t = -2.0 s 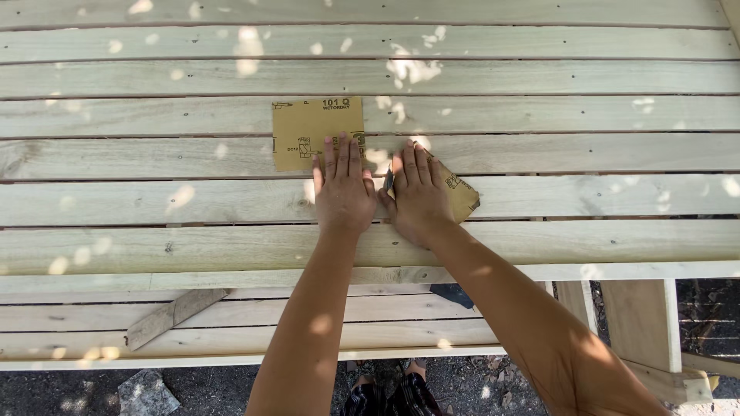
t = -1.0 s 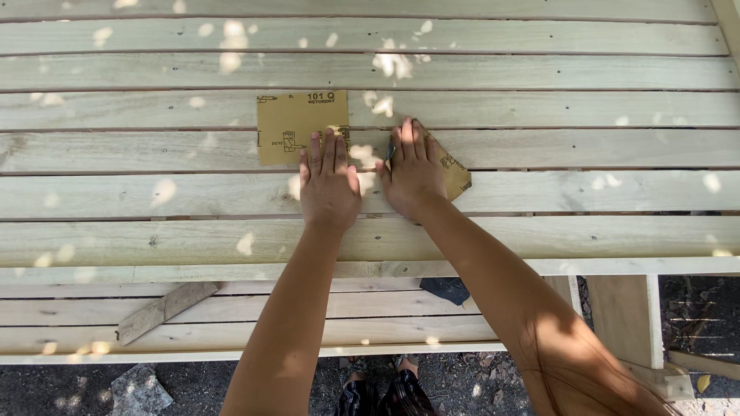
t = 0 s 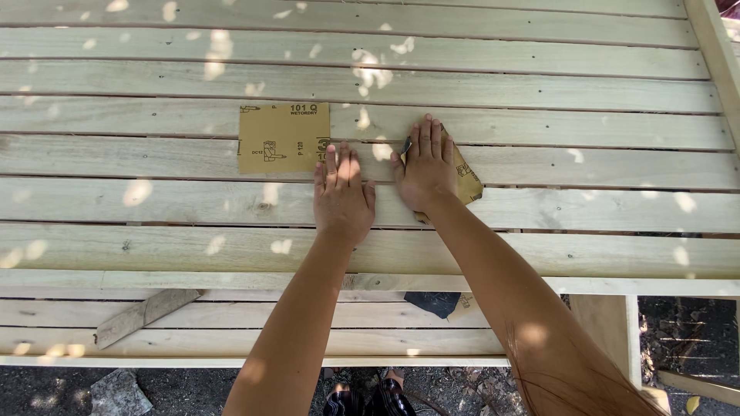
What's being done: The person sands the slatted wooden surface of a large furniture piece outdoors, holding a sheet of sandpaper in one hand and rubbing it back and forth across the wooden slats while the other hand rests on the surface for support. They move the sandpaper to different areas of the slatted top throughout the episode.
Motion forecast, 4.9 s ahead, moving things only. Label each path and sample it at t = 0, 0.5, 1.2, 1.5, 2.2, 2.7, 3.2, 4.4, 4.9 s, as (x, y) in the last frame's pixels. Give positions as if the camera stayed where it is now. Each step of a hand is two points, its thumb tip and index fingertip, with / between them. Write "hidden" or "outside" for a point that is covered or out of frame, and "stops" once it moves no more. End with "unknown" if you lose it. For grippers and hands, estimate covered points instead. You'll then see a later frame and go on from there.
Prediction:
worn, folded tan sandpaper with dark grit side: (441, 173) (455, 178) (465, 196) (481, 196) (508, 187) (537, 191) (554, 197) (377, 204) (405, 207)
left hand: (371, 184)/(351, 151) (394, 182)/(372, 149) (410, 186)/(384, 152) (426, 189)/(404, 154) (454, 189)/(430, 155) (478, 193)/(455, 158) (471, 189)/(452, 154) (323, 186)/(298, 155) (339, 188)/(318, 157)
right hand: (394, 153)/(418, 123) (407, 157)/(430, 125) (419, 180)/(440, 146) (435, 172)/(456, 140) (467, 165)/(488, 137) (500, 163)/(528, 138) (516, 171)/(544, 144) (332, 210)/(345, 168) (361, 210)/(371, 171)

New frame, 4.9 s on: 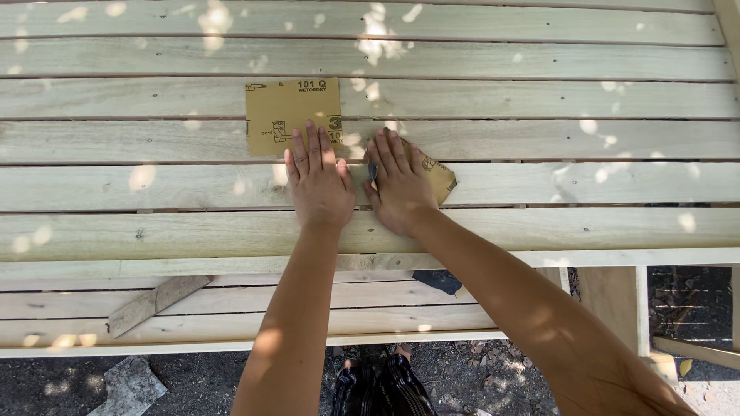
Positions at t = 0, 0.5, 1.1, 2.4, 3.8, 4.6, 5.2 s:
worn, folded tan sandpaper with dark grit side: (410, 179) (410, 148) (407, 166) (429, 179) (540, 162) (556, 166) (554, 188)
left hand: (342, 162)/(319, 130) (343, 159)/(320, 127) (344, 164)/(323, 132) (341, 153)/(319, 123) (452, 164)/(433, 130) (484, 152)/(462, 116) (474, 144)/(450, 110)
right hand: (365, 184)/(374, 143) (361, 156)/(373, 116) (367, 175)/(374, 134) (384, 201)/(381, 159) (497, 141)/(512, 110) (510, 163)/(526, 127) (504, 185)/(517, 147)

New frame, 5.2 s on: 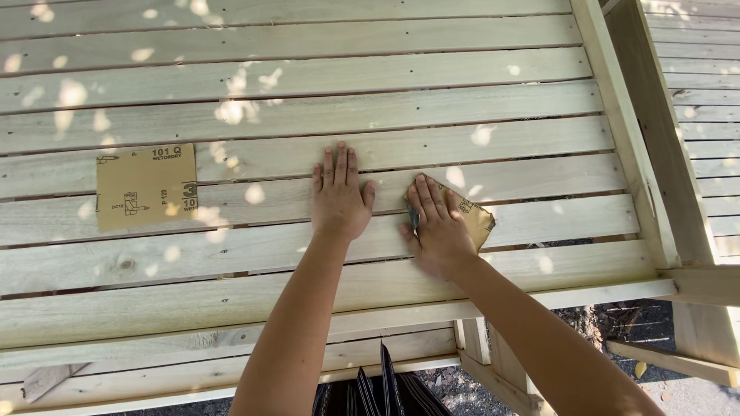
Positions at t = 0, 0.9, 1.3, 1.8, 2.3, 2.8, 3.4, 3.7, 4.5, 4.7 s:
worn, folded tan sandpaper with dark grit side: (451, 221) (426, 175) (443, 198) (450, 208) (457, 223) (464, 226) (451, 228) (426, 160) (431, 200) (435, 228)
right hand: (403, 221)/(415, 181) (379, 179)/(394, 144) (396, 193)/(407, 158) (405, 211)/(418, 173) (413, 222)/(423, 182) (419, 234)/(430, 193) (404, 229)/(416, 189) (382, 159)/(398, 126) (384, 204)/(396, 165) (387, 229)/(393, 189)

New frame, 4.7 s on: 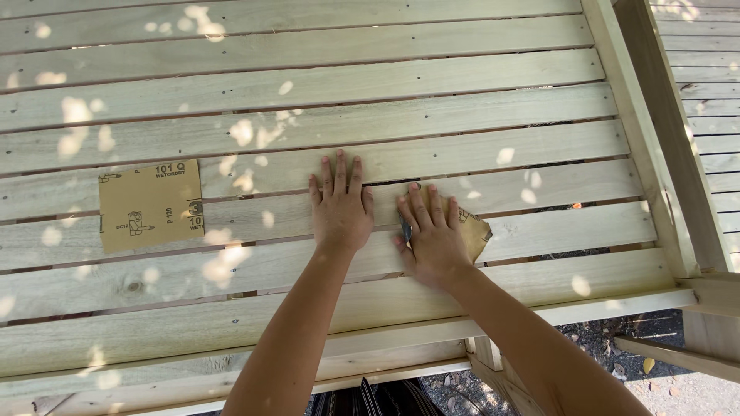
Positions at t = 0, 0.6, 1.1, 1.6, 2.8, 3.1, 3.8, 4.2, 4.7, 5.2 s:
worn, folded tan sandpaper with dark grit side: (446, 233) (439, 235) (433, 212) (415, 167) (416, 169) (441, 234) (432, 206) (438, 214) (419, 148) (440, 174)
left hand: (368, 187)/(354, 157) (367, 189)/(348, 159) (365, 188)/(349, 157) (364, 188)/(349, 158) (354, 195)/(338, 164) (359, 194)/(339, 161) (363, 189)/(342, 157) stops
right hand: (397, 235)/(402, 194) (390, 245)/(396, 201) (386, 222)/(393, 180) (367, 167)/(381, 131) (367, 173)/(382, 136) (391, 244)/(401, 203) (381, 211)/(393, 172) (388, 224)/(399, 183) (369, 151)/(386, 118) (389, 171)/(404, 135)

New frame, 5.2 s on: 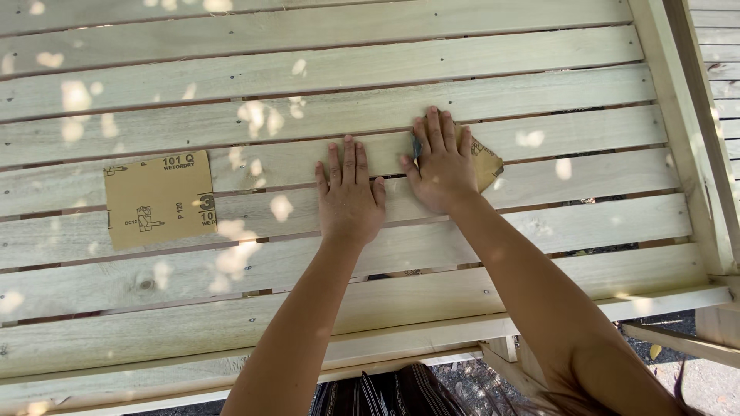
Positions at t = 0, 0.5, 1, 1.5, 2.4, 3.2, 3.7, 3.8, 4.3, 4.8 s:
worn, folded tan sandpaper with dark grit side: (459, 161) (477, 204) (478, 224) (463, 176) (452, 212) (433, 143) (467, 185) (455, 144) (408, 154) (378, 213)
left hand: (380, 178)/(357, 144) (379, 178)/(357, 143) (379, 178)/(357, 142) (379, 177)/(355, 142) (379, 181)/(357, 144) (375, 179)/(357, 145) (372, 178)/(355, 144) (371, 178)/(353, 143) (393, 158)/(376, 119) (417, 238)/(411, 187)
right hand: (405, 157)/(421, 119) (423, 205)/(439, 164) (427, 232)/(440, 189) (410, 174)/(427, 134) (398, 220)/(408, 175) (379, 146)/(392, 105) (414, 185)/(425, 145) (402, 143)/(414, 106) (429, 127)/(408, 143) (445, 165)/(446, 138)

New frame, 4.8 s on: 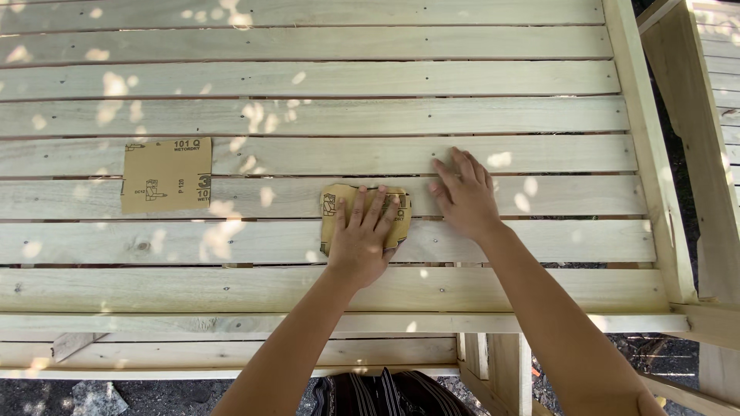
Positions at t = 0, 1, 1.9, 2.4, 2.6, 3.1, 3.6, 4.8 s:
worn, folded tan sandpaper with dark grit side: (364, 218) (371, 198) (378, 170) (375, 181) (377, 177) (374, 163) (375, 159) (381, 167)
left hand: (399, 246)/(397, 197) (422, 198)/(411, 162) (428, 160)/(412, 125) (426, 173)/(413, 140) (428, 169)/(414, 135) (425, 152)/(412, 121) (425, 149)/(410, 117) (432, 158)/(418, 126)
right hand: (433, 181)/(437, 156) (434, 161)/(441, 141) (436, 155)/(442, 136) (429, 162)/(439, 131) (435, 164)/(440, 135) (436, 158)/(442, 129) stops

